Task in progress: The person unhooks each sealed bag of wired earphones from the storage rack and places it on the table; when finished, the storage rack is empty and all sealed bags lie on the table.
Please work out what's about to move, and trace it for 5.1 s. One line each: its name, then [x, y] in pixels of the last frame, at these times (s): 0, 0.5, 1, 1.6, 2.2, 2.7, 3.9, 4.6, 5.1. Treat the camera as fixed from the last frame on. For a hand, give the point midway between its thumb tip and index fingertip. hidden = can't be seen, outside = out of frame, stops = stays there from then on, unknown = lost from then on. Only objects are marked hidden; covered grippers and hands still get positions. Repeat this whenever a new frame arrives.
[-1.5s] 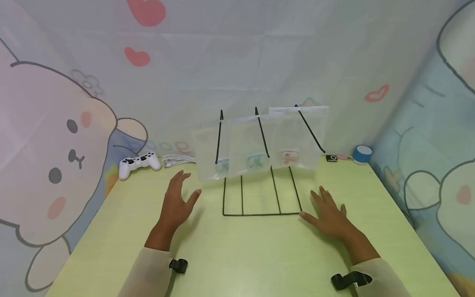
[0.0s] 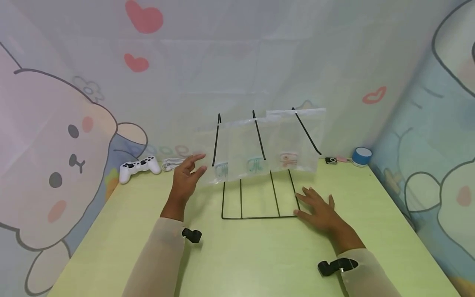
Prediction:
clear bag of blue earphones: [216, 155] [217, 155] [216, 155] [210, 157] [201, 160] [198, 165] [199, 184] [203, 196] [206, 201]
left hand: [206, 161] [207, 160] [207, 159] [198, 155] [193, 158] [193, 162] [190, 182] [190, 197] [191, 202]

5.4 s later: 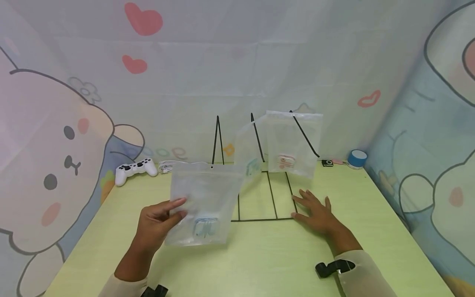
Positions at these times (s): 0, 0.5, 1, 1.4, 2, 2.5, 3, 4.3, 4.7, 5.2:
clear bag of blue earphones: [203, 204] [193, 207] [188, 197] [189, 192] [192, 188] [193, 192] [193, 197] stops
left hand: [188, 206] [176, 203] [176, 191] [178, 186] [183, 182] [184, 187] [185, 191] [186, 192] [186, 188] [200, 182]

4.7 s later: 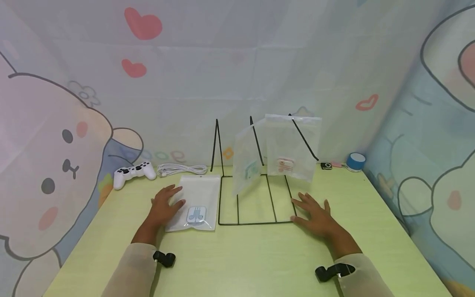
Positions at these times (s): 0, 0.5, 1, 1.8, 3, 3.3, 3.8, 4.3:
clear bag of teal earphones: [249, 155] [249, 155] [249, 155] [249, 155] [247, 154] [248, 155] [246, 160] [244, 165]
left hand: [185, 192] [199, 185] [215, 185] [237, 183] [244, 168] [244, 169] [242, 172] [241, 175]

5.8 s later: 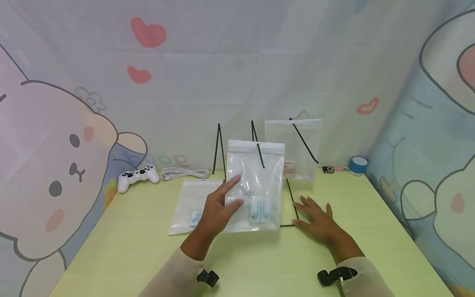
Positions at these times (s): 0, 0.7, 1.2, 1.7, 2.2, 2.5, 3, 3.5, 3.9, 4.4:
clear bag of teal earphones: [254, 186] [255, 196] [255, 204] [257, 207] [255, 207] [249, 206] [232, 201] [219, 199] [210, 197] [189, 196]
left hand: [240, 186] [238, 194] [237, 202] [236, 208] [235, 209] [232, 205] [219, 197] [208, 195] [200, 193] [182, 190]

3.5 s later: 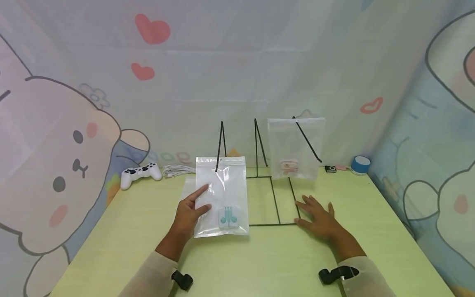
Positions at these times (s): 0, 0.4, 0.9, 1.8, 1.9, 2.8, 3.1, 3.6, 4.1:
clear bag of teal earphones: [221, 197] [212, 195] [191, 193] [165, 199] [161, 199] [155, 204] stops
left hand: [211, 193] [202, 191] [184, 187] [160, 193] [156, 194] [150, 196] [149, 194] [149, 195] [158, 189]

